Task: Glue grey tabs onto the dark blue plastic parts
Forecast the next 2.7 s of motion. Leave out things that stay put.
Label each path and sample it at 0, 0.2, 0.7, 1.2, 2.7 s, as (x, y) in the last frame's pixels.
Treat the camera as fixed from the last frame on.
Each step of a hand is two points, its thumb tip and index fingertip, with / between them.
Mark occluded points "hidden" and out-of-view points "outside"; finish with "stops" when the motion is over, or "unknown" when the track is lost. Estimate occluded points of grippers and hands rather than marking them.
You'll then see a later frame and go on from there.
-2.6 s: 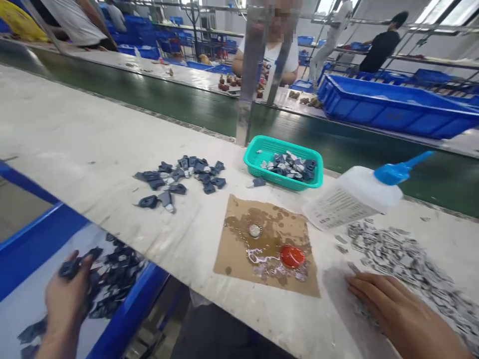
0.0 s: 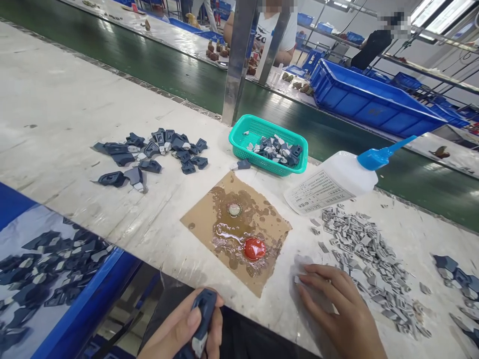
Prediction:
handful of dark blue plastic parts: (202, 317) (200, 318) (183, 329) (184, 331) (212, 335)
small grey tab: (297, 279) (293, 276) (262, 248) (262, 248) (270, 259)
left hand: (202, 304)/(219, 303) (199, 304)/(216, 301) (183, 301)/(205, 302) (187, 318)/(210, 294) (218, 337)/(212, 295)
right hand: (305, 286)/(303, 282) (301, 280)/(299, 278) (266, 248)/(264, 249) (269, 251)/(265, 248) (275, 267)/(273, 263)

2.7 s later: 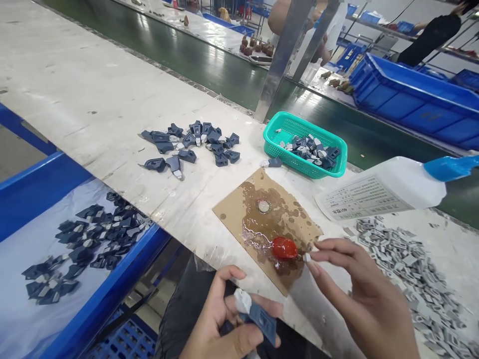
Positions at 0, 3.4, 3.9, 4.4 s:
handful of dark blue plastic parts: (256, 317) (243, 297) (246, 312) (224, 327)
small grey tab: hidden hidden (343, 286) (295, 246)
left hand: (262, 320)/(253, 280) (242, 282)/(250, 272) (241, 297)/(249, 276) (215, 319)/(224, 296)
right hand: (313, 266)/(312, 261) (346, 306)/(345, 291) (349, 294)/(345, 290) (302, 248)/(299, 247)

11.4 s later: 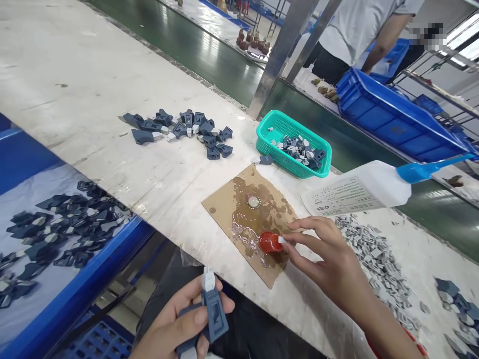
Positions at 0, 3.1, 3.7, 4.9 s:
handful of dark blue plastic parts: (211, 311) (231, 292) (246, 306) (211, 289)
small grey tab: hidden (311, 289) (313, 287) (302, 238)
left hand: (216, 304)/(221, 285) (235, 275)/(238, 262) (247, 294)/(250, 278) (215, 285)/(221, 272)
right hand: (290, 243)/(286, 241) (318, 302)/(317, 295) (321, 304)/(314, 292) (309, 244)/(302, 235)

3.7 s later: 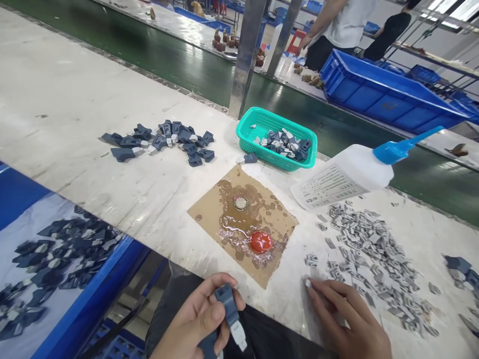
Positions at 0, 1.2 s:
handful of dark blue plastic parts: (227, 314) (191, 301)
small grey tab: (308, 283) (281, 237)
left hand: (225, 303)/(234, 284) (192, 297)/(204, 282)
right hand: (317, 300)/(310, 288) (288, 242)/(280, 234)

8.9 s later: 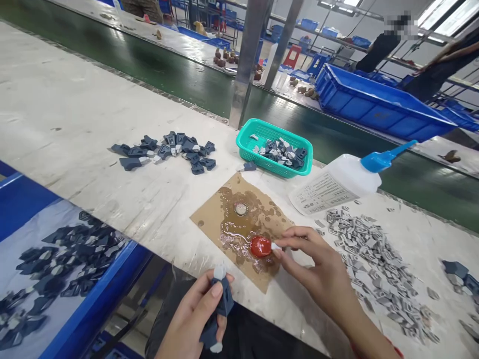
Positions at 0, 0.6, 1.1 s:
handful of dark blue plastic parts: (220, 299) (206, 300) (227, 299)
small grey tab: (274, 246) (267, 245) (285, 248)
left hand: (226, 279)/(230, 282) (210, 280)/(218, 278) (230, 288)/(238, 279)

